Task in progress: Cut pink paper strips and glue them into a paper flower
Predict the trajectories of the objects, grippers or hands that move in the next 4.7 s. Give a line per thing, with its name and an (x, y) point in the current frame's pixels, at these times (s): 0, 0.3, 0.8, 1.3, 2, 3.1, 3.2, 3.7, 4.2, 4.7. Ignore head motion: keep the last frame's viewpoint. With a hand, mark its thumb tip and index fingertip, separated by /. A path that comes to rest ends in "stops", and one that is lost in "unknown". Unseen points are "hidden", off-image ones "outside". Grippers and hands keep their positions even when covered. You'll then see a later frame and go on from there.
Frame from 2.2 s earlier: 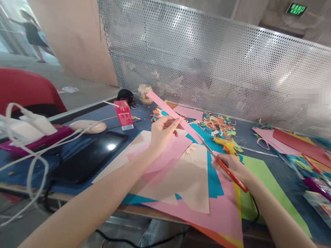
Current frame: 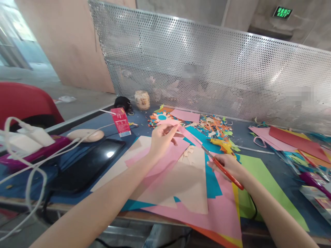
pink paper strip: (178, 126) (176, 124) (180, 126) (180, 126) (179, 126) (183, 129) (183, 129) (183, 129) (185, 132) (186, 132)
left hand: (179, 126)/(179, 129) (180, 126)/(180, 129) (181, 127)/(180, 130) (183, 129)/(182, 132) (184, 130)/(184, 132) (189, 135)/(188, 137) (189, 136)/(188, 137) (191, 137)/(189, 138) stops

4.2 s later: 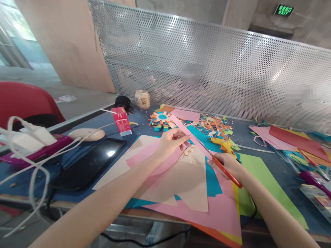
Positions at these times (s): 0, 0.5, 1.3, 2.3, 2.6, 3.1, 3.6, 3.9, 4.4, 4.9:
left hand: (191, 136)/(188, 138) (192, 137)/(188, 138) (193, 137)/(189, 139) (194, 138)/(191, 143) (195, 139)/(191, 144) (191, 134)/(188, 138) (193, 136)/(189, 142) (193, 136)/(189, 143) (194, 137)/(191, 145) (196, 139)/(192, 146)

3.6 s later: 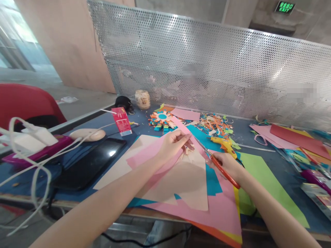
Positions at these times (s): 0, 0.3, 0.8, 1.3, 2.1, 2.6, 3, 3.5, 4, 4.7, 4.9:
left hand: (192, 135)/(189, 141) (192, 135)/(189, 142) (194, 137)/(191, 144) (196, 138)/(192, 146) (193, 136)/(191, 144) (193, 137)/(192, 145) (194, 137)/(191, 145) (194, 137)/(192, 145) (196, 139)/(194, 147) (193, 136)/(189, 143) (195, 137)/(191, 144)

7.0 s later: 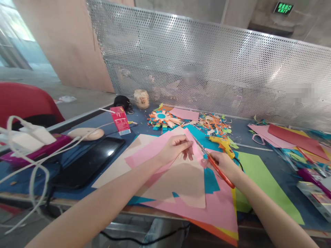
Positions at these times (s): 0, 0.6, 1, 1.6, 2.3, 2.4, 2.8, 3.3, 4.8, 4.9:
red-handled scissors: (210, 158) (210, 159) (210, 159) (210, 160) (220, 150) (220, 150) (220, 144) (214, 152) (210, 152) (209, 152)
pink paper strip: (191, 137) (190, 139) (192, 141) (192, 143) (179, 148) (179, 146) (196, 159) (196, 148) (174, 149) (172, 146)
left hand: (196, 142)/(190, 149) (190, 134)/(189, 145) (192, 136)/(189, 146) (192, 138)/(189, 147) (180, 140)/(173, 144) (180, 135)/(175, 138) (208, 170)/(210, 160) (202, 150)/(202, 148) (177, 146)/(179, 144) (176, 147)/(178, 141)
right hand: (201, 161)/(213, 167) (201, 160)/(213, 167) (200, 161)/(213, 167) (200, 161)/(213, 167) (211, 149)/(215, 161) (211, 150)/(215, 160) (212, 145)/(215, 154) (208, 151)/(215, 157) (202, 154)/(213, 160) (201, 154)/(212, 160)

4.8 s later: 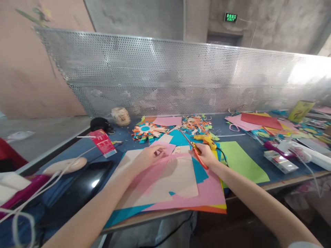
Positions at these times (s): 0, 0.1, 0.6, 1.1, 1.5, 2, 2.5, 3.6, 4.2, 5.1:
red-handled scissors: (194, 148) (194, 149) (194, 141) (186, 152) (183, 153) (183, 153) (185, 152) (187, 149) stops
pink paper strip: (163, 155) (161, 153) (155, 138) (157, 137) (162, 137) (155, 143) (160, 148) (169, 130) (170, 129) (162, 138)
left hand: (165, 152)/(168, 149) (164, 153)/(166, 147) (156, 141)/(155, 141) (156, 141)/(155, 138) (160, 143)/(158, 139) (157, 142)/(155, 139) (162, 145)/(160, 140) (158, 144)/(157, 143) stops
right hand: (188, 152)/(199, 154) (188, 153)/(198, 155) (186, 141)/(193, 147) (181, 153)/(189, 154) (179, 155)/(186, 156) (178, 155)/(186, 157) (178, 153)/(187, 156) stops

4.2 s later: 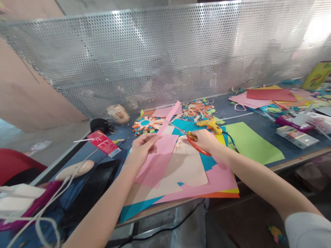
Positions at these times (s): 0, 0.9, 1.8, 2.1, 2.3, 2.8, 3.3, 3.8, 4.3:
red-handled scissors: (190, 137) (190, 138) (187, 144) stops
pink paper strip: (169, 119) (162, 129) (161, 129) (159, 130) (162, 129) (161, 128) (162, 128) (163, 131) (159, 137)
right hand: (181, 141)/(194, 144) (182, 141)/(194, 144) (183, 146)/(191, 147) stops

